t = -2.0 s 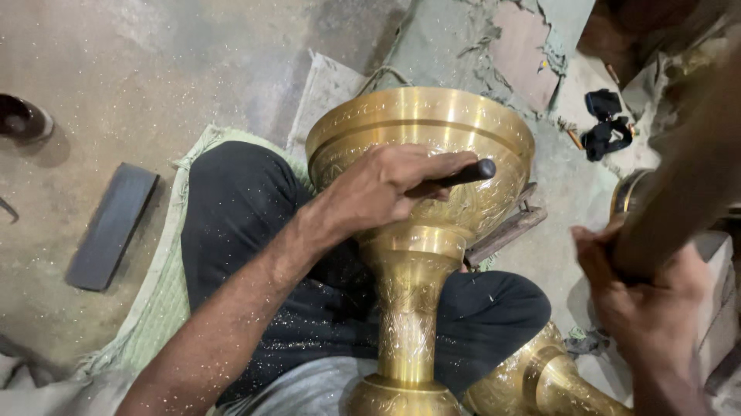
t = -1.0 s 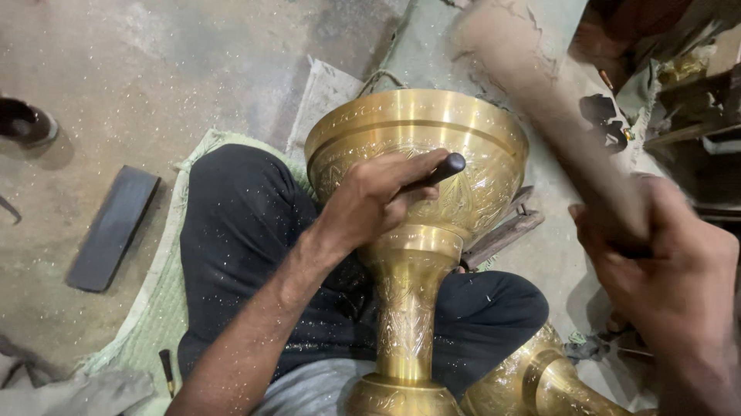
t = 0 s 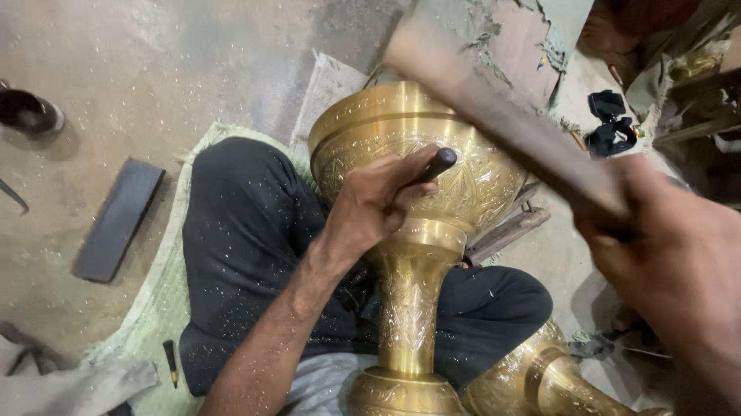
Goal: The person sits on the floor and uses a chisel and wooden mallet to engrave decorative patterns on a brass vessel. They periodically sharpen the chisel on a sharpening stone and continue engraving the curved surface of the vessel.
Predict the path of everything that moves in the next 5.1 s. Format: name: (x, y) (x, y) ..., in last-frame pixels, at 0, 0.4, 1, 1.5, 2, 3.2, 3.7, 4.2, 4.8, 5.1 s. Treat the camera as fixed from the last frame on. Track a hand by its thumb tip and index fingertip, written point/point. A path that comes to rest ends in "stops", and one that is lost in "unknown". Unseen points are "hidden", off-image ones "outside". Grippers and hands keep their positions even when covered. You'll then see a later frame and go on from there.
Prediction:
dark metal chisel: (426, 171) (425, 169) (417, 174) (392, 180) (359, 114) (445, 135) (441, 134) (440, 136) (443, 147) (444, 142)
flat wooden mallet stick: (509, 127) (501, 145) (481, 137) (463, 147) (639, 265) (575, 110) (525, 68) (499, 53) (524, 116) (512, 98)
left hand: (431, 187)/(439, 150) (434, 189)/(437, 149) (427, 189)/(426, 153) (407, 182)/(411, 168) (383, 130)/(371, 100) (450, 145)/(451, 125) (454, 147)/(445, 121) (453, 146)/(440, 127) (457, 151)/(440, 136) (460, 150)/(444, 140)
right hand: (570, 217)/(591, 181) (569, 221)/(587, 184) (575, 212)/(590, 183) (576, 213)/(582, 191) (547, 288)/(563, 282) (648, 224)/(674, 154) (636, 183)/(633, 106) (611, 154)/(615, 85) (615, 162)/(606, 95) (615, 154)/(608, 95)

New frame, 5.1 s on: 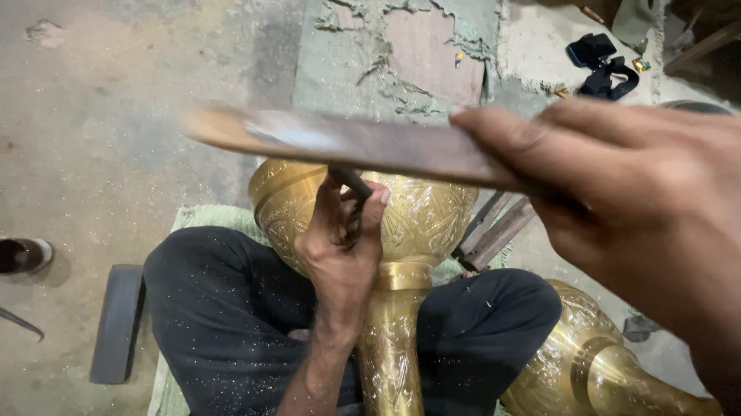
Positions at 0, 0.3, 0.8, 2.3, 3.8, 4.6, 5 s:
dark metal chisel: (358, 186) (357, 186) (360, 187) (371, 199) (373, 224) (376, 234) (379, 234)
flat wooden mallet stick: (370, 147) (322, 125) (315, 124) (351, 164) (377, 188) (365, 192) (412, 206)
left hand: (373, 192)/(360, 182) (376, 198)/(365, 186) (378, 199)/(362, 185) (386, 206)/(375, 197) (390, 214)/(380, 198) (391, 216)/(385, 202) (392, 217)/(388, 207)
right hand: (509, 170)/(467, 117) (512, 183)/(474, 124) (517, 184)/(479, 129) (528, 199)/(487, 149) (546, 219)/(511, 173) (543, 229)/(517, 190) (527, 221)/(508, 185)

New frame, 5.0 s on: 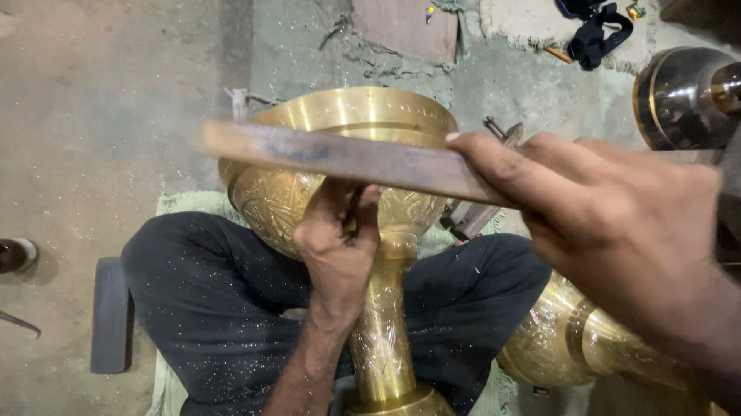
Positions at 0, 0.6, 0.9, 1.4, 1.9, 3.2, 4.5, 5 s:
dark metal chisel: (353, 201) (356, 199) (359, 198) (360, 201) (357, 208) (369, 203) (396, 196) (415, 197)
flat wooden mallet stick: (370, 163) (358, 158) (352, 155) (359, 163) (371, 170) (364, 164) (539, 145) (561, 158)
left hand: (365, 183)/(361, 173) (376, 191)/(369, 179) (375, 192)/(367, 179) (377, 190)/(370, 176) (375, 194)/(371, 190) (387, 201)/(377, 176) (390, 210)/(401, 177) (408, 214)/(425, 187)
right hand: (495, 169)/(469, 129) (513, 184)/(493, 143) (526, 177)/(493, 139) (532, 185)/(501, 147) (526, 193)/(511, 165) (538, 205)/(529, 170) (551, 230)/(552, 203) (560, 241)/(567, 212)

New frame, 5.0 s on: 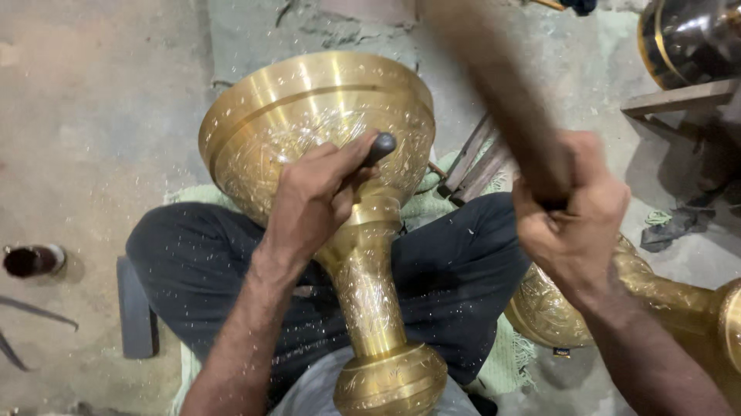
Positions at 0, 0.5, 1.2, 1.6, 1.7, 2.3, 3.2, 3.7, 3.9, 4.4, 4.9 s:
dark metal chisel: (372, 154) (376, 128) (449, 125) (451, 130) (451, 131) (448, 130) (446, 134) (442, 138) (443, 137) (438, 138) (438, 140)
flat wooden mallet stick: (504, 92) (472, 129) (551, 177) (555, 168) (575, 158) (499, 148) (541, 139) (523, 152) (624, 132) (618, 132) (624, 133)
left hand: (368, 173)/(377, 142) (372, 144)/(392, 113) (438, 128)/(459, 107) (425, 126)/(454, 115) (425, 126)/(457, 113) (417, 130)/(455, 114) (416, 141)/(450, 119) (417, 141)/(445, 124) (421, 139)/(451, 121) (414, 146)/(445, 124) (415, 156)/(441, 129)
right hand: (517, 178)/(514, 145) (533, 208)/(538, 179) (518, 255)/(516, 237) (515, 248)/(518, 234) (513, 242)/(515, 227) (497, 224)/(502, 212) (493, 210)/(504, 198) (495, 213)/(504, 204) (496, 213)/(505, 209) stops

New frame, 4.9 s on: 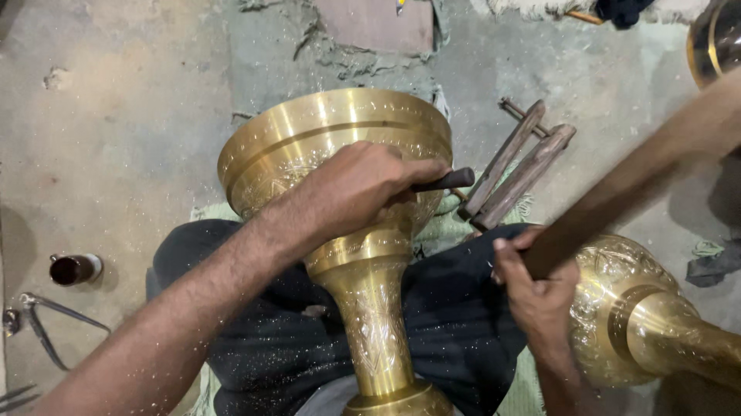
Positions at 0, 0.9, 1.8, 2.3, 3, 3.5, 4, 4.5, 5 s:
dark metal chisel: (438, 181) (423, 180) (396, 186) (405, 177) (413, 180) (404, 185) (391, 185) (363, 192) (292, 336)
flat wooden mallet stick: (634, 179) (491, 168) (590, 154) (578, 153) (466, 161) (443, 150) (438, 154) (442, 163) (590, 351)
left hand: (415, 196)/(441, 170) (405, 195)/(423, 171) (388, 202)/(401, 172) (397, 194)/(417, 164) (398, 200)/(412, 172) (391, 202)/(405, 172) (376, 204)/(391, 174) (366, 205)/(364, 171) (292, 344)/(296, 316)
right hand: (500, 249)/(509, 250) (510, 249)/(518, 245) (530, 236)/(540, 230) (527, 241)/(537, 226) (524, 228)/(518, 226) (520, 216)/(521, 211) (530, 209)/(535, 206) (543, 211)/(547, 206) (489, 341)/(488, 320)

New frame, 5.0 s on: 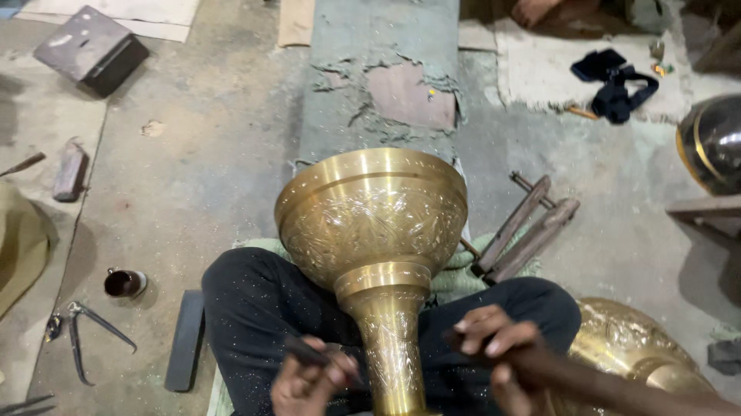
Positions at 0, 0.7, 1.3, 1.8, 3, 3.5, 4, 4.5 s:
dark metal chisel: (316, 357) (373, 367) (350, 381) (371, 368) (373, 388) (370, 397) (343, 366) (279, 214)
flat wooden mallet stick: (585, 379) (475, 377) (489, 379) (503, 393) (486, 398) (483, 400) (499, 391) (498, 168)
left hand: (316, 364)/(322, 339) (393, 385)/(383, 353) (361, 386)/(353, 362) (388, 382)/(375, 351) (381, 404)/(381, 377) (346, 393)/(377, 380) (343, 369)/(352, 352) (292, 220)/(281, 198)
right hand: (496, 367)/(495, 349) (499, 412)/(477, 377) (495, 394)/(498, 383) outside/(518, 400) (516, 410)/(478, 380) (519, 410)/(480, 380) (497, 384)/(477, 366) (513, 266)/(526, 241)

